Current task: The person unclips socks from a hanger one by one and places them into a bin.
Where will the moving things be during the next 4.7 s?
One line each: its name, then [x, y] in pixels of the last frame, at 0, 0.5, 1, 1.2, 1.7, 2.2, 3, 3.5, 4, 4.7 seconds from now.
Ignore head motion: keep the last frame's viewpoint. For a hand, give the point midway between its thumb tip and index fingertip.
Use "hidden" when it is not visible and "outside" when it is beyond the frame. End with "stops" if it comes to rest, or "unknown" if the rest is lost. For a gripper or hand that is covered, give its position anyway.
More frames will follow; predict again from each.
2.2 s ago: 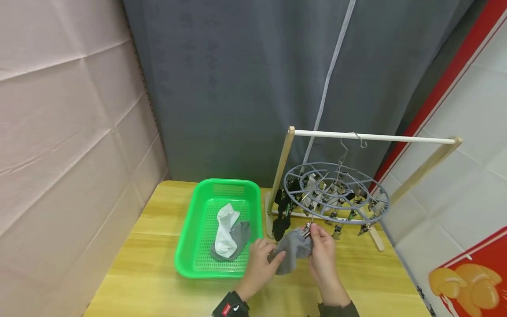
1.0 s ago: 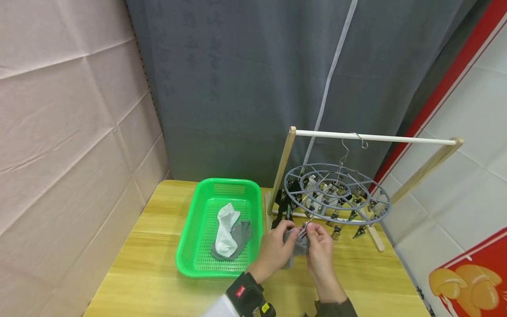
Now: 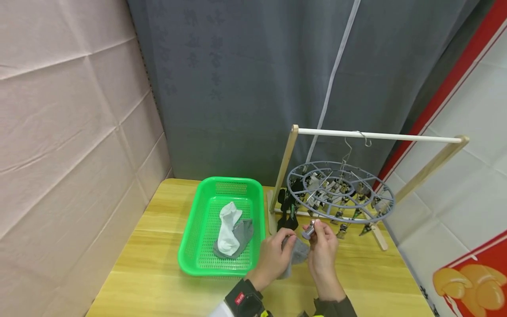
gray sock: [295, 253] [282, 227] [254, 219] [249, 225] [231, 230] stops
left hand: [298, 238] [277, 211] [251, 199] [246, 206] [248, 202] [315, 208] [328, 219] [325, 210] [314, 207] [319, 214]
right hand: [317, 223] [322, 223] [321, 225] [320, 225] [318, 225] [319, 229] [337, 221] [352, 221] [365, 223] [348, 231]

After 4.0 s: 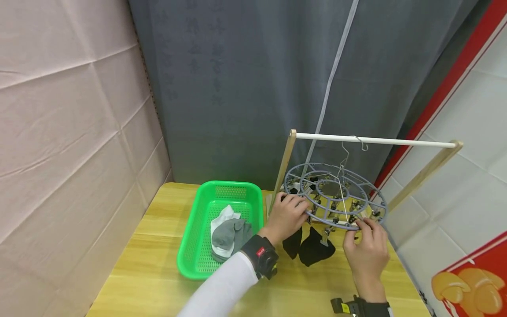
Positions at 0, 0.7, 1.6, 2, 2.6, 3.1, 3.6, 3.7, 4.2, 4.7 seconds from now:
black sock: [316, 249] [316, 249] [301, 262] [301, 260] [298, 262] [296, 261] [293, 263] [290, 263] [254, 231] [240, 228]
left hand: [312, 211] [317, 217] [314, 217] [305, 214] [305, 246] [302, 247] [297, 251] [293, 251] [257, 214] [241, 211]
right hand: [363, 226] [346, 234] [324, 234] [325, 231] [320, 228] [319, 230] [322, 229] stops

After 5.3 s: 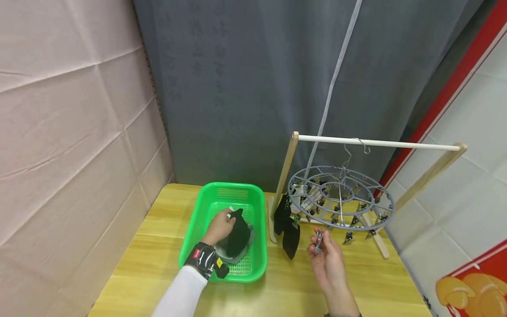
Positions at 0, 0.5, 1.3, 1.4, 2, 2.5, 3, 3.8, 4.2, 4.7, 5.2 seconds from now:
black sock: [291, 239] [291, 239] [291, 239] [291, 239] [291, 239] [291, 239] [291, 239] [329, 266] [328, 272] [330, 270] [325, 260]
left hand: [235, 216] [281, 210] [314, 217] [317, 218] [324, 219] [315, 218] [326, 226] [327, 228] [325, 229] [332, 253] [330, 263]
right hand: [325, 232] [323, 233] [346, 244] [345, 242] [346, 229] [359, 234] [349, 241] [346, 244] [351, 241] [350, 238] [349, 237]

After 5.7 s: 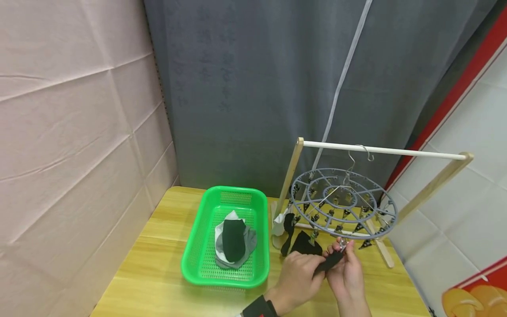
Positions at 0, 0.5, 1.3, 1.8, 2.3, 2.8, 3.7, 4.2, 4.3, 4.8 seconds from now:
black sock: [330, 262] [328, 263] [327, 266] [322, 269] [306, 262] [258, 225] [240, 231] [238, 236] stops
left hand: [329, 268] [327, 269] [324, 272] [319, 271] [306, 257] [260, 219] [244, 224] [241, 225] [244, 222] [308, 219]

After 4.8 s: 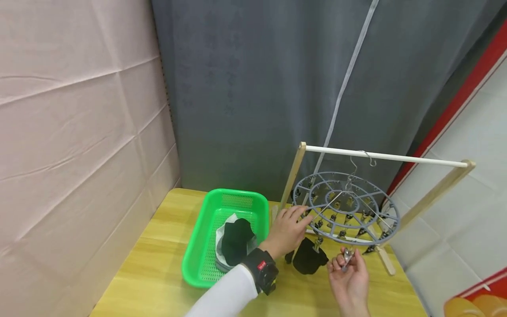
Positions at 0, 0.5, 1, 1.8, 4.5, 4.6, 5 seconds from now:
black sock: [309, 257] [309, 257] [309, 257] [309, 257] [321, 276] [320, 276] [317, 275]
left hand: [310, 224] [316, 230] [330, 238] [323, 236] [313, 285] [312, 285] [308, 285]

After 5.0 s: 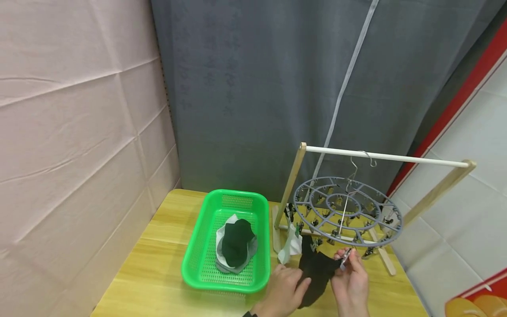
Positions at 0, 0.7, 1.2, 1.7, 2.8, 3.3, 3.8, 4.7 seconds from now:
black sock: [318, 276] [313, 272] [276, 247] [257, 229] [237, 239] stops
left hand: [309, 286] [301, 281] [276, 250] [255, 229] [287, 219] [317, 231] [323, 235] [319, 227]

